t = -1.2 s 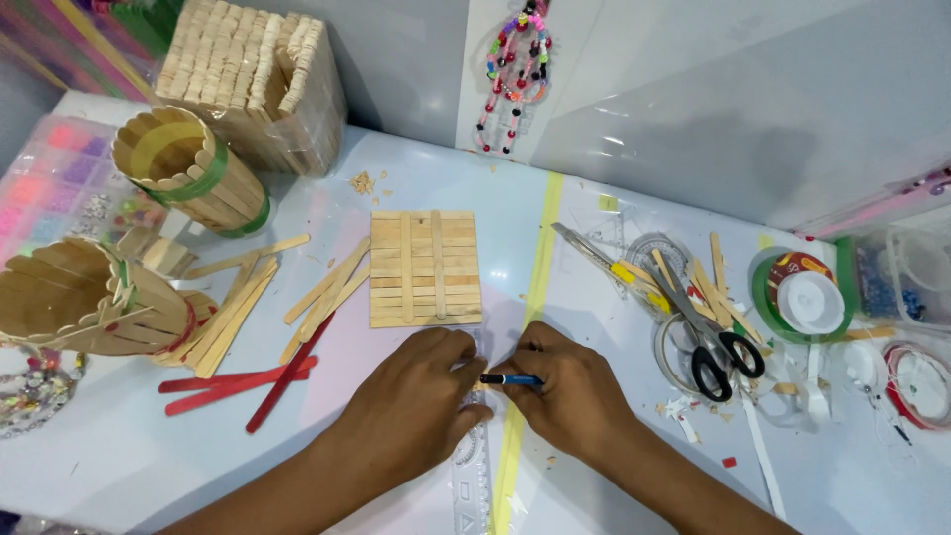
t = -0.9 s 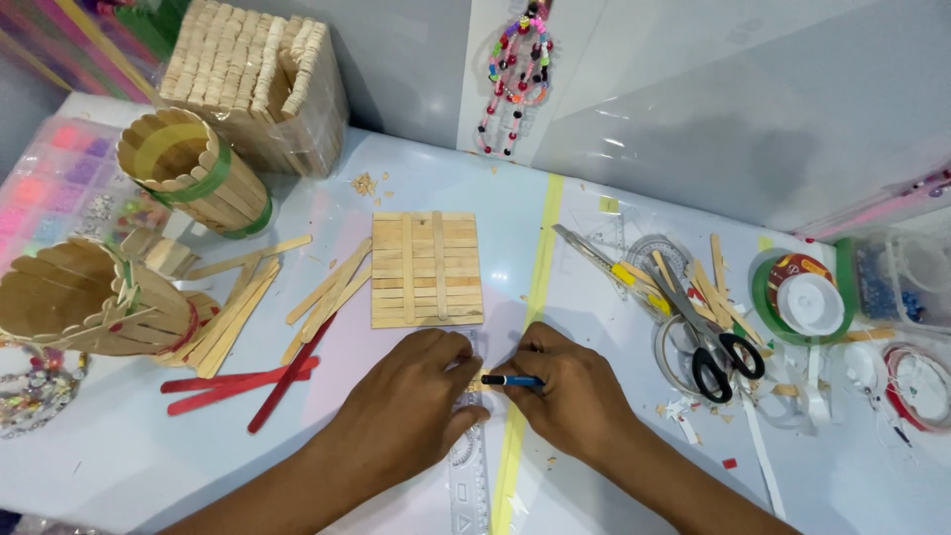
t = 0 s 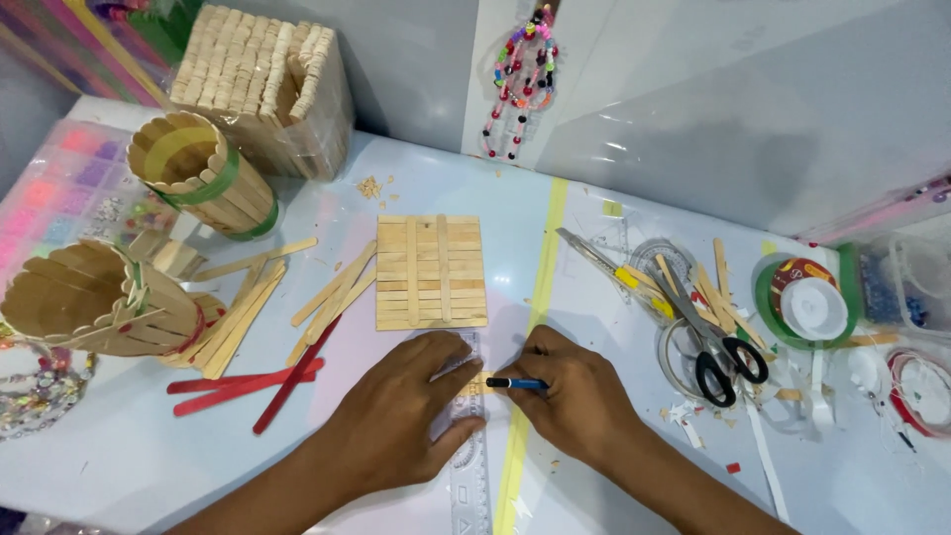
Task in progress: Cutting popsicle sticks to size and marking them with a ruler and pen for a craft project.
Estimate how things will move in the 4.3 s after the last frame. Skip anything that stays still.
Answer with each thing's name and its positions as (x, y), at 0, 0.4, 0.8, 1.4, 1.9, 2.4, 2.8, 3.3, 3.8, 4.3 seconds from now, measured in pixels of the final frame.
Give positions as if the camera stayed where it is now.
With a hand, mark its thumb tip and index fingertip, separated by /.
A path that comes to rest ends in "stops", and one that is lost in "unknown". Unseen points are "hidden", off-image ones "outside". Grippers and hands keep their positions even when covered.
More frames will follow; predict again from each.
blue pencil with black end: (517, 383) (519, 385) (517, 384) (518, 383) (620, 375) (559, 449) (549, 445) (533, 467) (548, 450) (544, 468)
right hand: (502, 385)/(494, 373) (502, 387)/(497, 373) (502, 387)/(497, 373) (501, 387)/(499, 371) (575, 335)/(533, 333) (526, 424)/(508, 410) (517, 424)/(500, 404) (507, 450)/(497, 435) (515, 428)/(500, 409) (515, 450)/(502, 435)

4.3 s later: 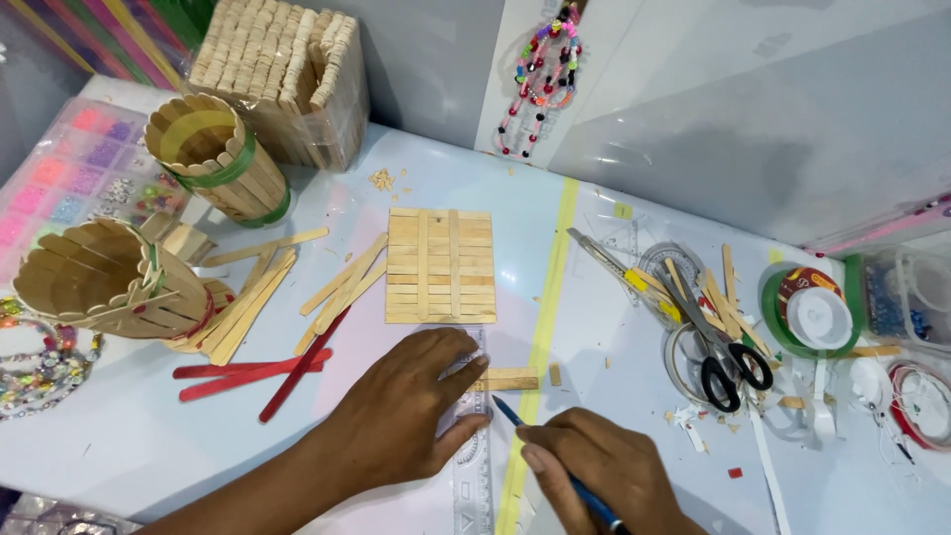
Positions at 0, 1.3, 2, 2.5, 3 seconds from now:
blue pencil with black end: (557, 465) (525, 387) stops
right hand: (529, 447)/(515, 432) (511, 384)/(496, 371) stops

